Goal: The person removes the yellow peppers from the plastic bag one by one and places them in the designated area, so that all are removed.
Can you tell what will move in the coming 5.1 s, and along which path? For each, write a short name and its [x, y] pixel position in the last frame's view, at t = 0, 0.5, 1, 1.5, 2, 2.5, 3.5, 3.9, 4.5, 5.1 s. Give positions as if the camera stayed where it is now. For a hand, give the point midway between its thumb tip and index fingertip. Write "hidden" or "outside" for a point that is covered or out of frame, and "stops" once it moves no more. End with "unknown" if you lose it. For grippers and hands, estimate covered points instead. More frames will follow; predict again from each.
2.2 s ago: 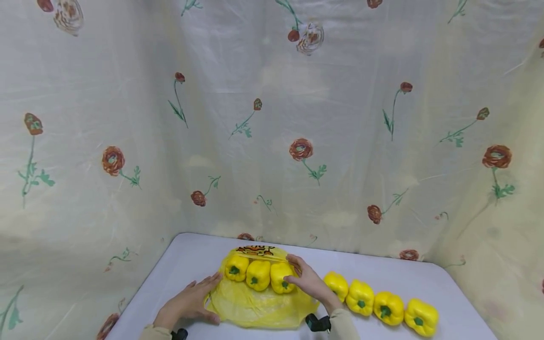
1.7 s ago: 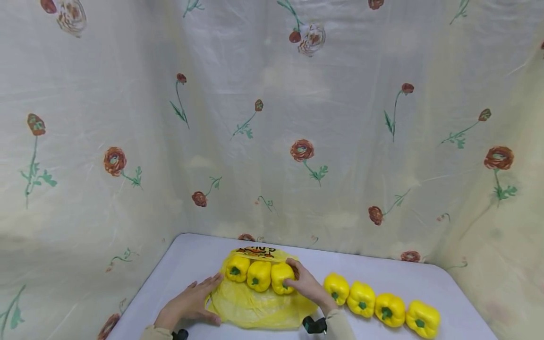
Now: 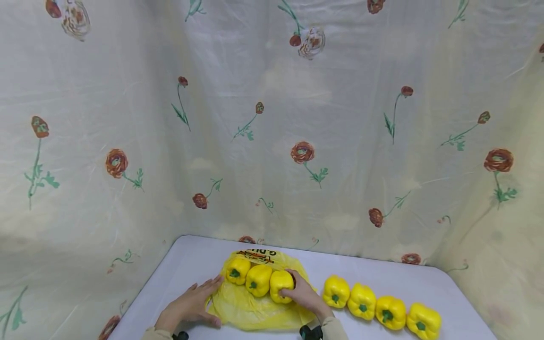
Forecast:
yellow bell pepper: [282, 286] [283, 286] [283, 285] [283, 283] [283, 281] [283, 281] [293, 288] [306, 294] [327, 307] [334, 321]
right hand: [286, 273] [288, 272] [288, 272] [288, 269] [286, 268] [286, 269] [297, 276] [309, 280] [328, 292] [335, 305]

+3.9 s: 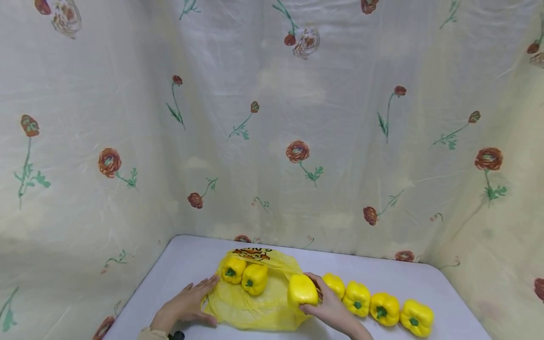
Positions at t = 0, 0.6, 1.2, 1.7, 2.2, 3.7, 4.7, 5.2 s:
yellow bell pepper: [302, 292] [322, 305] [330, 318] [328, 322] stops
right hand: [304, 278] [323, 290] [330, 302] [330, 307] [329, 310] [333, 301] [326, 276] [314, 271]

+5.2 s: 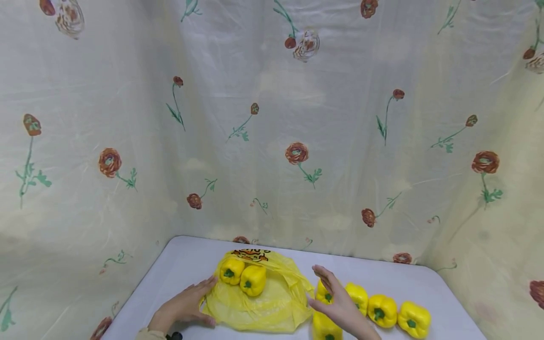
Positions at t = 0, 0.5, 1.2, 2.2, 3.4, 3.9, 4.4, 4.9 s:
right hand: [313, 272] [294, 280] [276, 277] [268, 263] [263, 265] [262, 268] stops

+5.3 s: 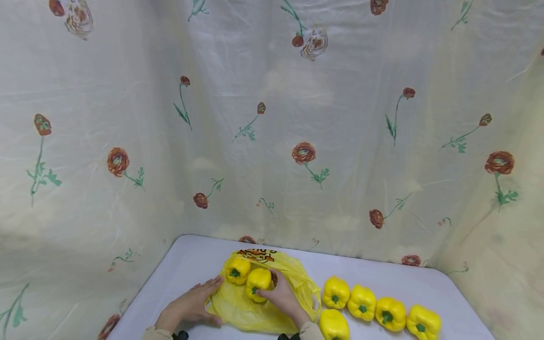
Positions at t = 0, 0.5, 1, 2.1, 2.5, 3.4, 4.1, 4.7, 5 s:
yellow bell pepper: [259, 284] [256, 283] [259, 283] [274, 291] [283, 289] [326, 296] [356, 308] [364, 320] [365, 326]
right hand: [268, 272] [267, 270] [269, 272] [282, 278] [291, 278] [329, 284] [358, 296] [368, 304] [369, 311]

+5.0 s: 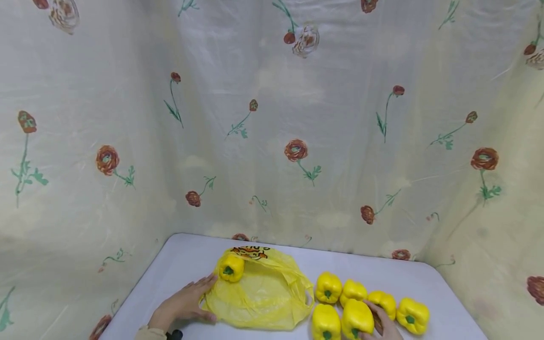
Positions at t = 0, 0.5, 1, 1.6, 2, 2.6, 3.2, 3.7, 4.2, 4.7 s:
right hand: [360, 304] [358, 312] [359, 312] [359, 308] [363, 300] [361, 299] [358, 297] [347, 286] [329, 277] [314, 274]

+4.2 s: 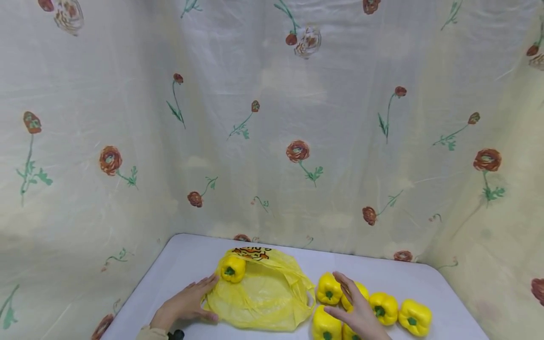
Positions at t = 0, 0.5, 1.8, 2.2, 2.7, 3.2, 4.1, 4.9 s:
right hand: [331, 278] [315, 275] [271, 278] [261, 269] [257, 264] [248, 258] stops

